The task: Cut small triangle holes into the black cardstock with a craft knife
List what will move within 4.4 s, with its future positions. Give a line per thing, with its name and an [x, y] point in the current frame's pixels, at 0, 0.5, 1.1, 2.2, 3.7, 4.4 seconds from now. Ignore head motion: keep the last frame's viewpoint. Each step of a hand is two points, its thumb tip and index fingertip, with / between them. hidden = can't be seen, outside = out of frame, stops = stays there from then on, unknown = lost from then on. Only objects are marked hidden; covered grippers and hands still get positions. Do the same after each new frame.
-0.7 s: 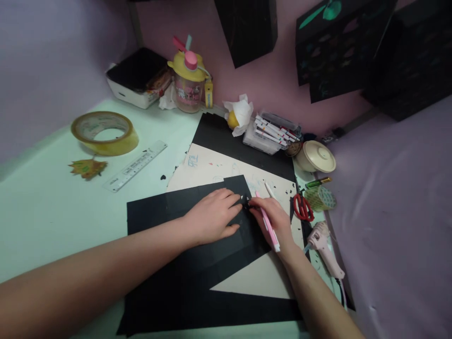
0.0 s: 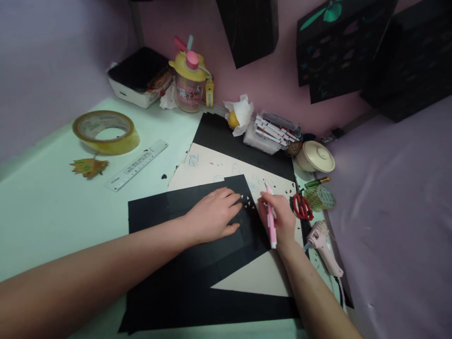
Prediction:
pink craft knife: [271, 218] [310, 213] [275, 214] stops
right hand: [264, 205]/[260, 194] [288, 197]/[284, 188] [257, 204]/[259, 204] [255, 201]/[255, 210] stops

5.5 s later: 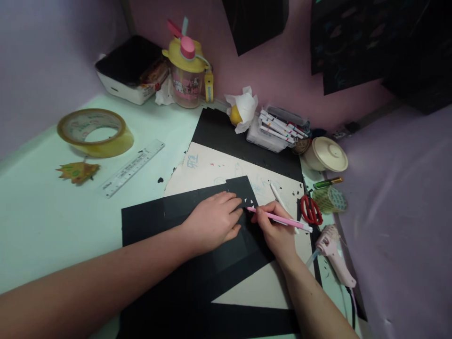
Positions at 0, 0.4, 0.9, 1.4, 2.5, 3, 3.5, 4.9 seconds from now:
pink craft knife: [279, 218] [282, 219] [278, 218] [282, 218] [281, 214] [280, 211] stops
right hand: [258, 209]/[258, 217] [261, 208]/[262, 219] [257, 209]/[256, 217] [261, 206]/[262, 219] [261, 208]/[266, 215] stops

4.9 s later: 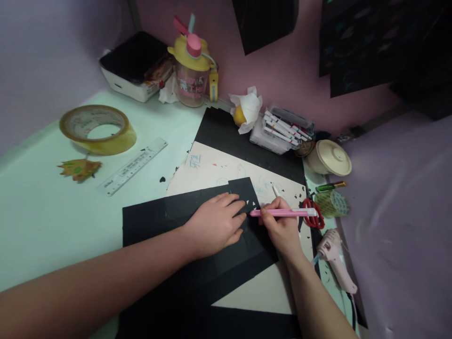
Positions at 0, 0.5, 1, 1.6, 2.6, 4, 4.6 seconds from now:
pink craft knife: [283, 213] [284, 211] [284, 211] [282, 215] [284, 219] [282, 224] [297, 224]
left hand: [242, 228]/[244, 217] [241, 228]/[244, 217] [241, 228]/[244, 217] [237, 235]/[245, 220] [235, 240]/[244, 224] stops
right hand: [262, 208]/[268, 215] [263, 206]/[269, 213] [262, 207]/[269, 213] [262, 211]/[267, 217] [263, 215]/[270, 222] [262, 219]/[266, 225] [272, 218]/[269, 214]

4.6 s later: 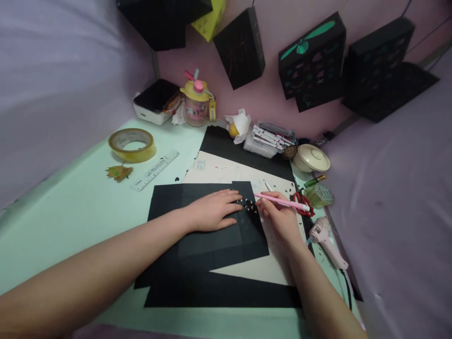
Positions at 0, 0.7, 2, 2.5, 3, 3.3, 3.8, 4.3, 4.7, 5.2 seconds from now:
pink craft knife: [282, 202] [271, 212] [260, 228] [264, 230] [263, 230] [262, 229] [262, 230] [264, 229] [267, 213] [261, 209]
right hand: [263, 199]/[262, 198] [254, 204]/[254, 212] [246, 211]/[246, 215] [248, 212]/[249, 219] [248, 212]/[248, 220] [247, 211]/[247, 217] [248, 212]/[249, 221] [250, 211]/[249, 215] [254, 204]/[253, 196] [249, 206]/[250, 194]

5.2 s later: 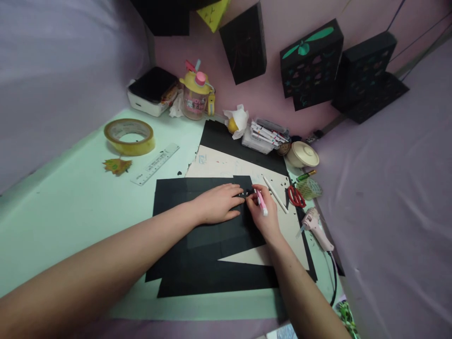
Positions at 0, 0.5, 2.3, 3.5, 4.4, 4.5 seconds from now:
pink craft knife: [261, 202] [299, 201] [285, 199] [273, 198] stops
black cardstock with triangle holes: [209, 220] [209, 222] [214, 227] [212, 211] stops
right hand: [251, 199]/[251, 187] [285, 190]/[285, 183] [267, 199]/[266, 196] [256, 201]/[256, 200] stops

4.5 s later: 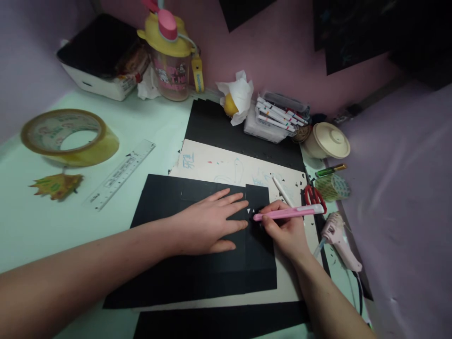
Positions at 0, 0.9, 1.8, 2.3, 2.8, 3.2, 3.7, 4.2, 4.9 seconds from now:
pink craft knife: [288, 214] [287, 215] [288, 216] [289, 215] [288, 217] [287, 218] [307, 222] [290, 241] [286, 245]
right hand: [263, 216]/[262, 216] [262, 218]/[261, 219] [262, 218]/[262, 219] [262, 217]/[263, 218] [262, 218]/[263, 220] [262, 219]/[262, 220] [280, 211]/[285, 223] [262, 223]/[263, 229] [261, 226]/[263, 234]

